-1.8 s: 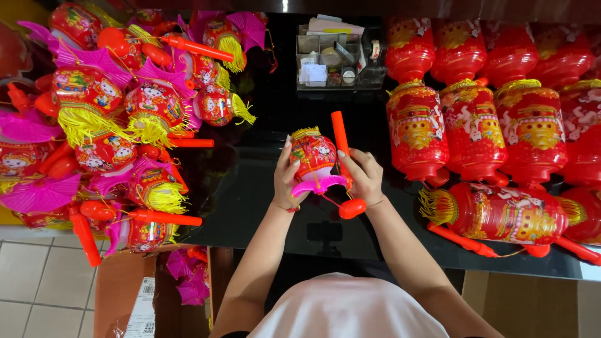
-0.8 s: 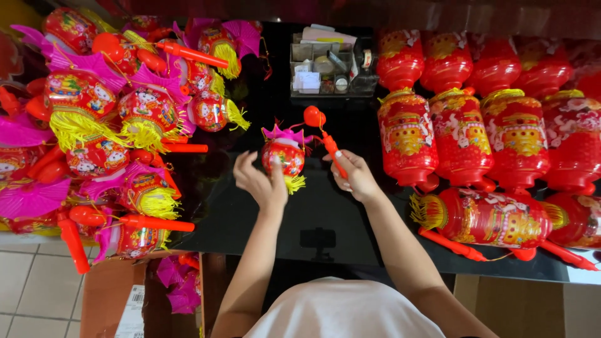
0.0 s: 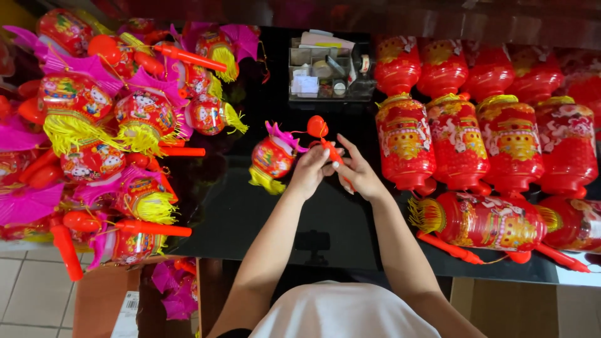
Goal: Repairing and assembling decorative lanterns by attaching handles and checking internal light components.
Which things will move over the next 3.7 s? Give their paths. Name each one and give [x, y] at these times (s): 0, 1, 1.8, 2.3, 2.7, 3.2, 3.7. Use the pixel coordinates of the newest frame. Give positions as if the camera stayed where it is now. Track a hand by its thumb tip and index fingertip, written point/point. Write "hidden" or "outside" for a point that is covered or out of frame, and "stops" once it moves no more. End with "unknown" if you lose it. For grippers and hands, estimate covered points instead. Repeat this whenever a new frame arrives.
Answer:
small round red lantern with pink roof and yellow tassel: [272, 157] [245, 157] stops
left hand: [329, 148]/[333, 141] [315, 151]/[316, 140] [312, 143]/[314, 140] stops
right hand: [337, 163]/[339, 139] [343, 156]/[343, 169] [342, 155]/[343, 162] [338, 158]/[342, 160] [342, 155]/[342, 167] [342, 158]/[348, 171] [341, 157]/[347, 162]

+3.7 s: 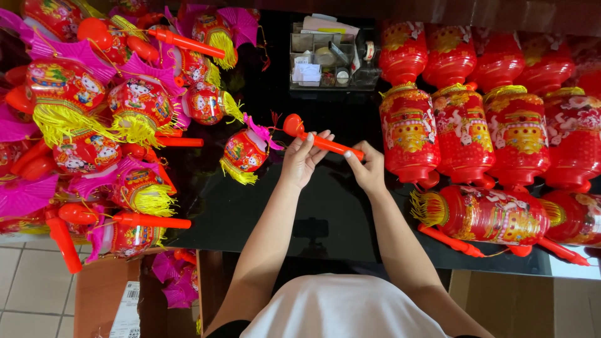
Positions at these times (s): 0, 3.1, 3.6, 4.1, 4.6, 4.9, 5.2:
red plastic lantern handle tube: [335, 147] hidden [323, 145] [342, 131] [344, 151] [333, 157] [327, 158]

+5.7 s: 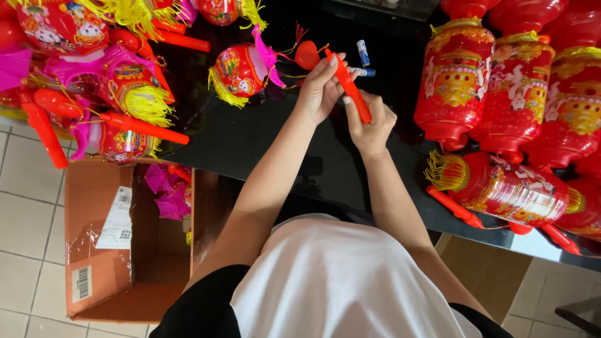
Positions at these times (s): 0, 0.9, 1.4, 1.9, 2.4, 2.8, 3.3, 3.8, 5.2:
small round red lantern with pink roof and yellow tassel: [241, 70] [241, 70] [241, 70] [241, 70] [241, 70] [241, 70] [241, 70] [249, 63] [183, 232]
red plastic lantern handle tube: [351, 91] [350, 81] [352, 83] [353, 85] [357, 85] [357, 86] [357, 84] [348, 80] [182, 206]
left hand: [334, 59]/[342, 55] [332, 59]/[342, 46] [337, 59]/[343, 48] [338, 61]/[345, 50] [340, 61]/[347, 49] [346, 64]/[352, 52] [347, 65]/[353, 52] [342, 70]/[350, 56] [147, 235]/[148, 239]
right hand: [349, 97]/[359, 96] [348, 93]/[357, 92] [350, 91]/[356, 88] [348, 93]/[356, 91] [355, 92]/[361, 89] [349, 93]/[362, 85] [351, 93]/[361, 82] [358, 89]/[343, 92] [173, 205]/[171, 202]

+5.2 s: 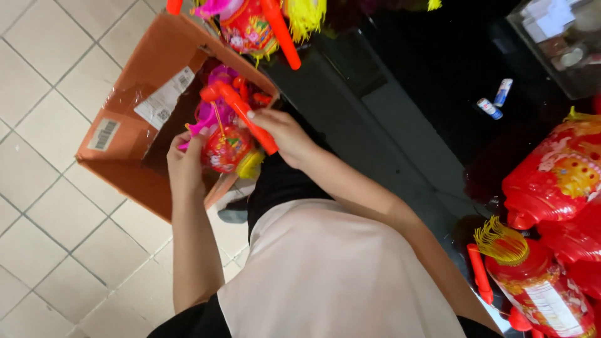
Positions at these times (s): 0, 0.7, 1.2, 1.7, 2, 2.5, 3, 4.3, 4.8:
small round red lantern with pink roof and yellow tassel: [226, 147] hidden hidden hidden [229, 95] stops
round red lantern with pink roof, yellow tassel and handle: hidden hidden hidden hidden [442, 55] [442, 109] [446, 104] [417, 99] [419, 73]
left hand: [203, 130]/[198, 134] outside unknown
right hand: [249, 118]/[245, 114] [394, 127]/[374, 115] [478, 116]/[457, 95] [482, 121]/[469, 92] [511, 179]/[570, 112] [479, 128]/[527, 98] [467, 117]/[550, 132] [532, 156]/[551, 135] [525, 159]/[555, 136]

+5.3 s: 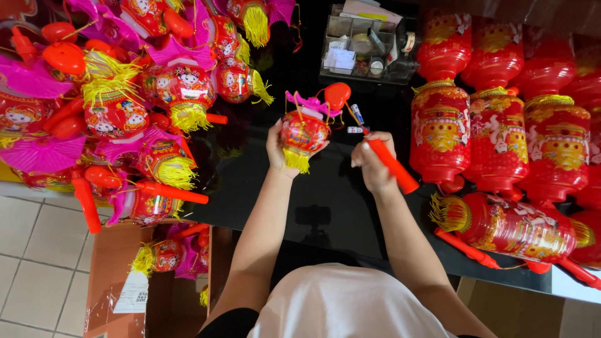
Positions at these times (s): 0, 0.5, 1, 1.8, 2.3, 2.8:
round red lantern with pink roof, yellow tassel and handle: [304, 132] [322, 139] [331, 140] [330, 143] [330, 143] [318, 134]
left hand: [281, 116]/[303, 115] [307, 140]/[312, 123] [318, 146]/[323, 123] [319, 146]/[327, 132] [336, 166]/[324, 127] [329, 156]/[313, 124]
right hand: [367, 146]/[372, 137] [350, 155]/[354, 131] [352, 152]/[359, 125] [365, 142]/[360, 117] [348, 155]/[351, 129] [358, 144]/[363, 125]

